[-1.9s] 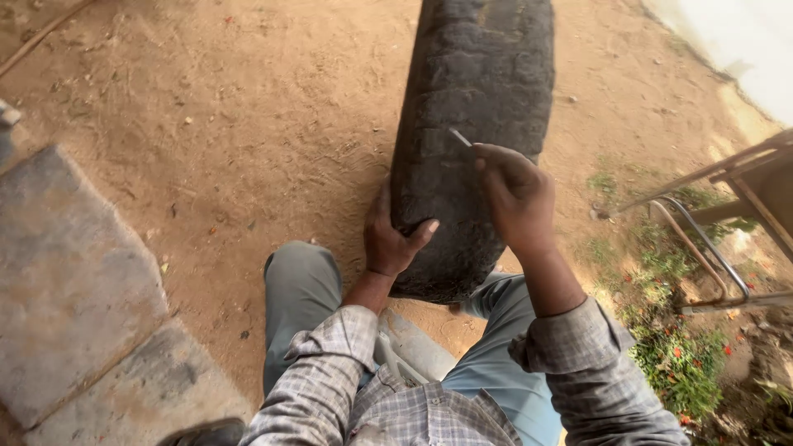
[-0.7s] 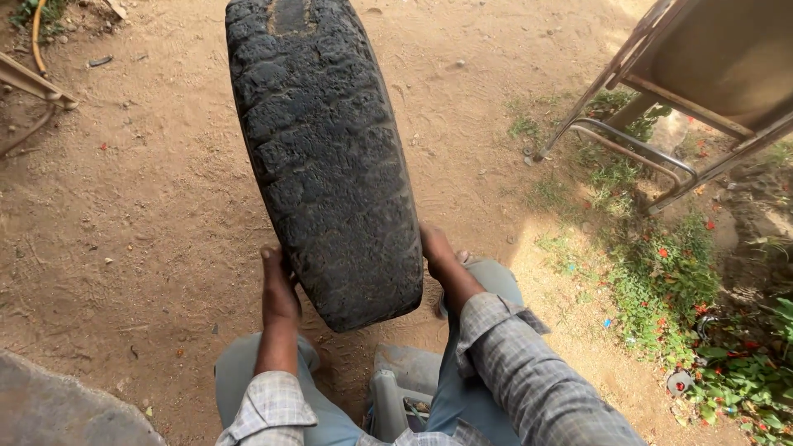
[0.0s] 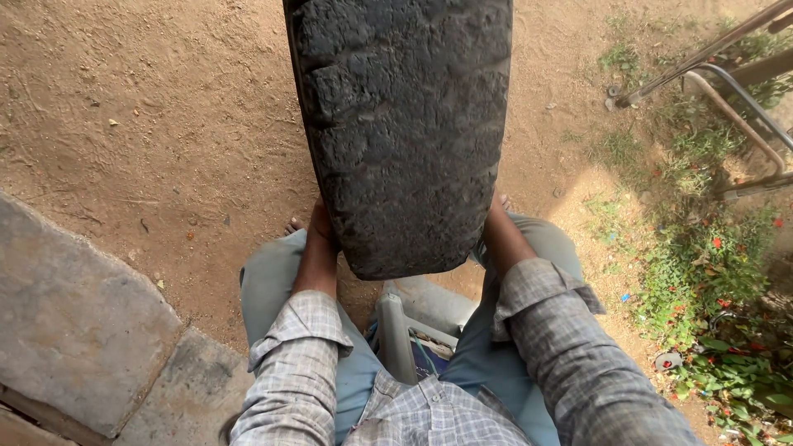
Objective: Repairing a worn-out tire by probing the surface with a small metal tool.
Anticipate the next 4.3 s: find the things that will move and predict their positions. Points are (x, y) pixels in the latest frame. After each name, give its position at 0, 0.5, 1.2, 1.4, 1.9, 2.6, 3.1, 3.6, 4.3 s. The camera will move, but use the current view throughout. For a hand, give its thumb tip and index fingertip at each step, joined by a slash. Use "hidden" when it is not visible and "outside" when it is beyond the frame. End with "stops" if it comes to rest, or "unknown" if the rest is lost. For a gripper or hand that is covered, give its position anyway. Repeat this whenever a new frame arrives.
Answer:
worn black tire: (400, 111) (395, 117) (390, 141) (392, 144) (390, 152) (393, 163) (383, 172) (383, 176) (382, 181)
thin metal probe tool: hidden hidden (483, 219) (474, 226) (463, 224) (462, 228) (449, 214) (446, 200) (450, 200)
left hand: (339, 187)/(354, 177) (307, 173)/(333, 161) (352, 218)/(296, 168) (352, 218)/(295, 170) (355, 219)/(294, 174) (359, 217)/(301, 175) (356, 217)/(308, 177) (355, 190)/(304, 153) (352, 186)/(299, 149)
right hand: (457, 156)/(440, 156) (460, 165)/(456, 160) (510, 242)/(500, 224) (491, 254)/(487, 236) (477, 248)/(475, 232) (476, 253)/(475, 239) (468, 238)/(475, 253) (450, 230)/(451, 217) (452, 231)/(456, 215)

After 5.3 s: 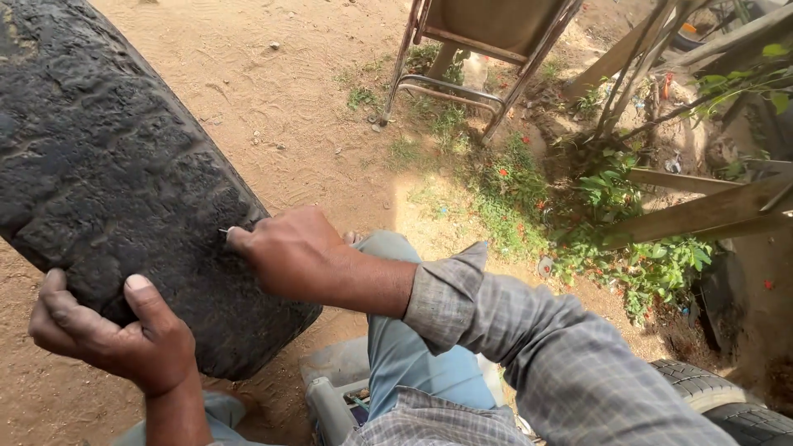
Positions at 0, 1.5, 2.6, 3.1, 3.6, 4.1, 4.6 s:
worn black tire: (124, 180) (151, 205) (142, 201) (150, 202) (158, 207) stops
thin metal probe tool: (226, 230) hidden hidden hidden (266, 218) stops
left hand: (132, 285)/(63, 276) (154, 255)/(85, 257) (158, 265)/(98, 265) (162, 266)/(102, 265) (164, 262)/(101, 262) stops
right hand: (259, 245)/(236, 233) (246, 195)/(249, 208) (240, 204)/(237, 208) (264, 203)/(258, 204) (284, 222)/(271, 215) stops

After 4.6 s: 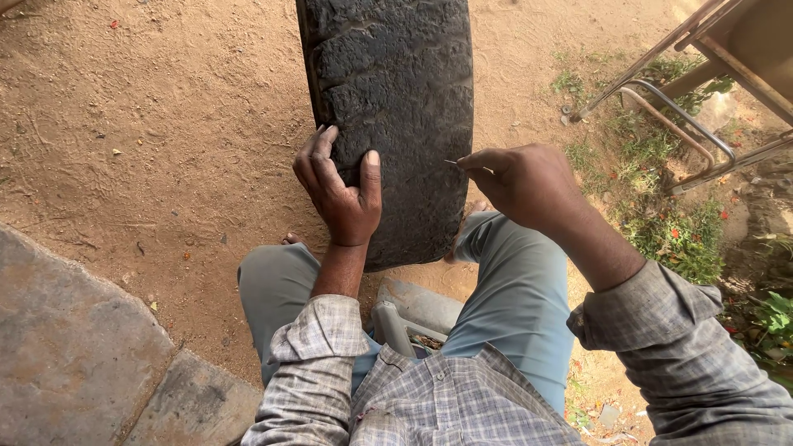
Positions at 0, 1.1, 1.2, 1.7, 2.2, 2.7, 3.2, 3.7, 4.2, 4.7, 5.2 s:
worn black tire: (393, 111) (391, 109) (389, 105) (386, 104) (387, 92) (384, 98) (390, 102) (391, 101) (388, 82) (381, 71) (390, 82)
thin metal probe tool: (457, 164) (456, 152) (454, 152) (443, 150) (444, 147) (441, 147) (448, 156) (448, 153) (450, 154) (448, 153) (455, 146)
left hand: (373, 154)/(333, 129) (367, 123)/(341, 120) (366, 123)/(340, 122) (343, 119)/(335, 118) (344, 116)/(334, 115) (343, 116)/(335, 113) (346, 116)/(337, 112) (347, 119)/(339, 114) (351, 132)/(341, 127) (355, 133)/(337, 128) (359, 119)/(342, 114)
right hand: (470, 173)/(464, 166) (463, 152)/(456, 153) (459, 160)/(454, 163) (453, 165)/(448, 158) (448, 165)/(447, 155) (443, 177)/(445, 158) (453, 190)/(454, 165) (456, 181)/(454, 160) (470, 167)/(457, 158) (471, 179)/(463, 173) (469, 165)/(462, 149)

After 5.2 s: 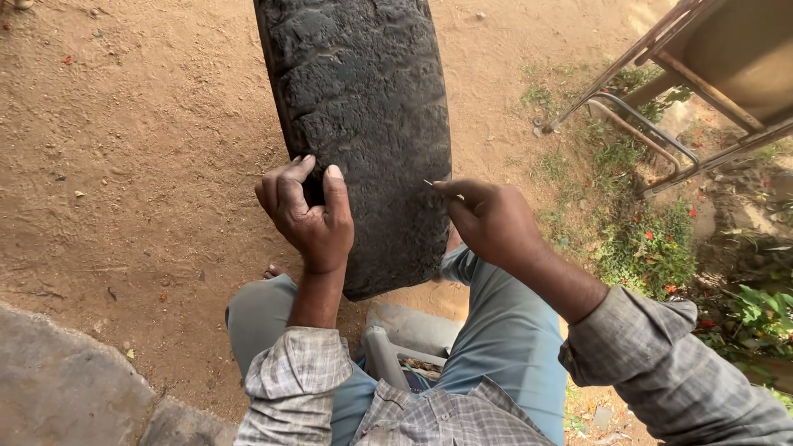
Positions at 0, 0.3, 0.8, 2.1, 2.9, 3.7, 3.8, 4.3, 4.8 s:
worn black tire: (362, 130) (364, 130) (366, 129) (379, 154) (387, 185) (375, 160) (380, 160) (371, 171) (390, 168)
thin metal probe tool: (434, 186) (435, 182) (436, 179) (474, 198) (464, 212) hidden hidden hidden hidden
left hand: (333, 169)/(315, 165) (333, 168)/(314, 162) (329, 168)/(311, 162) (325, 159)/(313, 151) (321, 148)/(306, 139) (297, 249)/(316, 230) (293, 236)/(313, 216) (284, 206)/(312, 194) (372, 264)/(290, 217)
right hand: (449, 205)/(441, 188) (450, 197)/(441, 184) (451, 182)/(438, 179) (483, 218)/(472, 195) (466, 240)/(454, 219) (429, 201)/(420, 200) (435, 193)/(420, 192) (427, 179)/(410, 175) (459, 183)/(445, 177)

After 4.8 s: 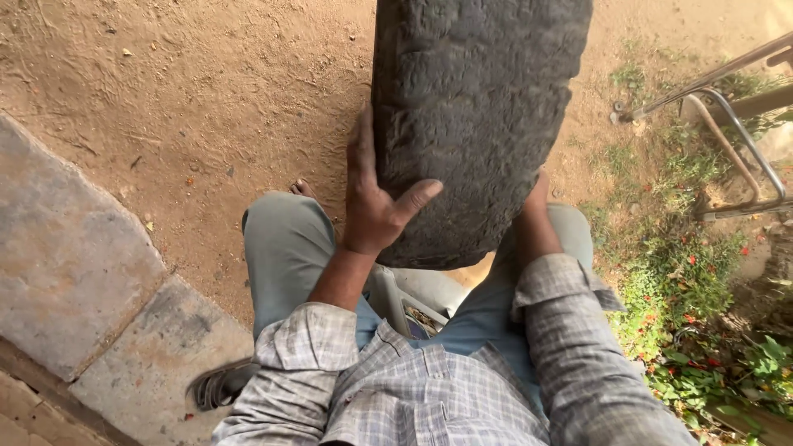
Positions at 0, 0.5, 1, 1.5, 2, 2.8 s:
thin metal probe tool: hidden (592, 148) (510, 143) (514, 175) (538, 200) (531, 199)
left hand: (436, 189)/(367, 117) (435, 161)/(371, 88) (436, 140)/(375, 71) (419, 78)/(390, 31) (422, 30)/outside outside
right hand: (528, 154)/(514, 145) (599, 166)/(596, 156) (532, 157)/(535, 148) (530, 194)/(532, 185) (547, 219)/(549, 211) (536, 222)/(539, 209)

